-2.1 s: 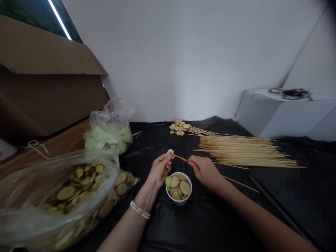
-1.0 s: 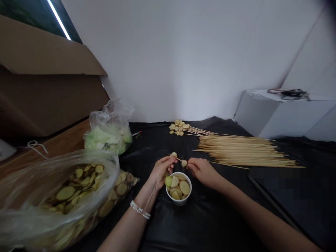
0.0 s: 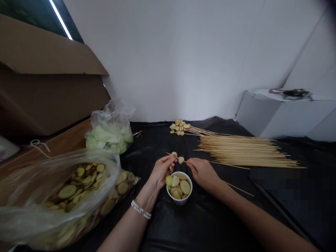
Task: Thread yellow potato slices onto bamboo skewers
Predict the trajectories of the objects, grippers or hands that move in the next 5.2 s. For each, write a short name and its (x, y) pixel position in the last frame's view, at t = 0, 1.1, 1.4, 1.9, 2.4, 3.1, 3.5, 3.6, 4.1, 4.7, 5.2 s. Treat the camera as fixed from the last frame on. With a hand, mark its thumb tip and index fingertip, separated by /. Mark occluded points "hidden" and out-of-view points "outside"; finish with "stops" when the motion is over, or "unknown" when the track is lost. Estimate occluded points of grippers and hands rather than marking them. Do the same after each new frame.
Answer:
round yellow potato slice: (174, 155) (171, 157) (171, 155) (173, 155) (177, 153) (175, 155) (174, 156) (176, 154) (180, 149) (178, 154) (177, 156)
handful of potato slices: hidden hidden hidden hidden (168, 166) (177, 168) (177, 168) (177, 168) (176, 168) (163, 166) (162, 166)
left hand: (177, 157)/(176, 158) (179, 159)/(177, 160) (178, 156)/(178, 158) (176, 156)/(174, 157) (168, 152)/(173, 153) (169, 153)/(187, 157) (170, 153)/(186, 157) (172, 153)/(186, 157) (181, 160)/(182, 159) (165, 152)/(167, 151) (163, 152)/(164, 151)
right hand: (188, 164)/(187, 168) (186, 166)/(185, 171) (186, 165)/(185, 170) (187, 166)/(186, 172) (189, 162)/(188, 166) (183, 169)/(179, 164) (184, 165)/(182, 166) (186, 163)/(184, 164) (189, 159)/(186, 160) (190, 160)/(187, 164) (189, 162)/(185, 164)

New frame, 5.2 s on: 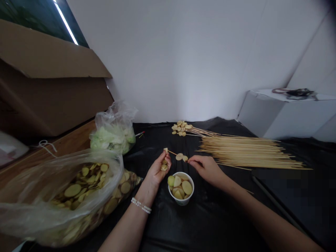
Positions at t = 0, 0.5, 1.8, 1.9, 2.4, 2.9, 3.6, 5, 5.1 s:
left hand: (165, 152)/(166, 152) (165, 152)/(165, 152) (169, 154)/(167, 153) (169, 154)/(167, 153) (170, 154)/(168, 153) (168, 152)/(167, 152) (171, 153)/(169, 153) (173, 154)/(172, 153) (173, 154)/(172, 153)
right hand: (191, 162)/(187, 164) (191, 162)/(186, 164) (192, 164)/(190, 167) (192, 164)/(190, 168) (191, 164)/(190, 171) (190, 165)/(188, 169) (191, 166)/(189, 170) stops

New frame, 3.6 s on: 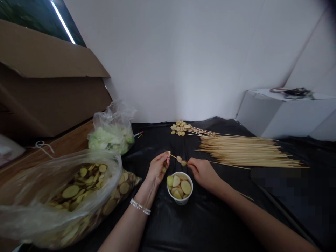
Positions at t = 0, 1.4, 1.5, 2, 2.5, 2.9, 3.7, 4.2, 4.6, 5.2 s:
wedge-shaped potato slice: (169, 153) (171, 153) (171, 153) (171, 154) (170, 153) (170, 154) (177, 156) (175, 157) (177, 158) (179, 159)
left hand: (170, 153)/(168, 153) (172, 154)/(171, 153) (172, 154)/(171, 153) (173, 154)/(172, 154) (170, 152)/(169, 152) (170, 153)/(170, 153) (176, 155)/(176, 156) (179, 158)/(179, 159) (184, 161)/(184, 160) (183, 161)/(182, 162)

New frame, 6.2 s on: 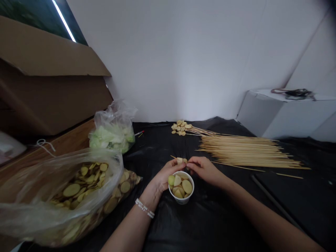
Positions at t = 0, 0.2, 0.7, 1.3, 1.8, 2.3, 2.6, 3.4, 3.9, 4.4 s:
bamboo skewer: (187, 163) (187, 163) (186, 164) (197, 156) (192, 159) (192, 160) (192, 160) (191, 159) (190, 160) (188, 162)
small yellow potato slice: (185, 161) (184, 161) (189, 158) (194, 155) (189, 157) (189, 158) (189, 158) (188, 157) (186, 158) (185, 161)
round yellow potato slice: (181, 160) (181, 160) (185, 156) (190, 150) (185, 152) (185, 153) (185, 153) (183, 153) (181, 153) (180, 158)
wedge-shaped potato slice: (179, 160) (178, 160) (182, 155) (187, 148) (182, 151) (182, 151) (182, 151) (179, 152) (178, 153) (176, 157)
round yellow potato slice: hidden hidden hidden (170, 162) (172, 160) (172, 160) (169, 157) (170, 158) (169, 153) (166, 151)
left hand: (187, 165)/(185, 164) (187, 165)/(185, 164) (184, 162)/(183, 166) (169, 154)/(173, 152) (173, 164)/(174, 150) (173, 158)/(175, 151) (170, 155)/(173, 154) (171, 157)/(172, 153) (168, 154)/(168, 150) (166, 152)/(167, 149)
right hand: (187, 165)/(187, 170) (186, 166)/(186, 171) (186, 167)/(185, 171) (193, 159)/(190, 157) (191, 162)/(186, 157) (191, 162)/(186, 157) (191, 162)/(186, 158) (191, 161)/(190, 161) (191, 161)/(189, 164) (190, 163)/(187, 167)

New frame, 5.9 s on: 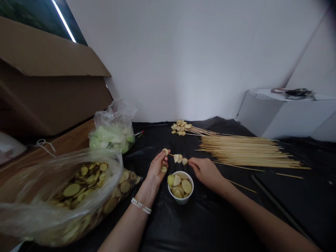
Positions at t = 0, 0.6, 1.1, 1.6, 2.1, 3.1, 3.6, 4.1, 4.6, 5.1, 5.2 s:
round yellow potato slice: (165, 152) (167, 152) (167, 153) (167, 152) (168, 153) (169, 154) (170, 154) stops
left hand: (166, 152)/(165, 151) (168, 153)/(167, 152) (168, 154)/(167, 152) (167, 151)/(167, 152) (168, 151)/(167, 154) (170, 152)/(169, 154) (171, 153)/(170, 154) (173, 153)/(172, 154) stops
right hand: (190, 164)/(187, 167) (191, 165)/(190, 169) (189, 166)/(188, 171) (190, 165)/(188, 170) (194, 164)/(191, 166) (191, 165)/(189, 170) (191, 165)/(189, 171) (190, 166)/(189, 172) stops

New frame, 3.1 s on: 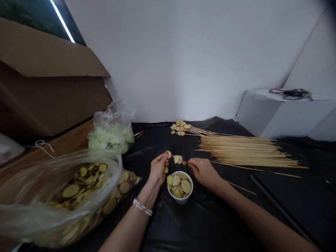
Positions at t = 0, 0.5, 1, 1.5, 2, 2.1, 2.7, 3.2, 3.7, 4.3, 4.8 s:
round yellow potato slice: (169, 154) (169, 155) (170, 155) (170, 154) (171, 155) (171, 155) (171, 155) (172, 155) (175, 156) stops
left hand: (170, 153)/(169, 154) (171, 153)/(170, 154) (172, 153)/(171, 155) (173, 154)/(172, 155) (173, 154)/(173, 156) (174, 154)/(173, 156) (174, 154)/(173, 157) (175, 155)/(174, 157) (178, 155)/(178, 161) stops

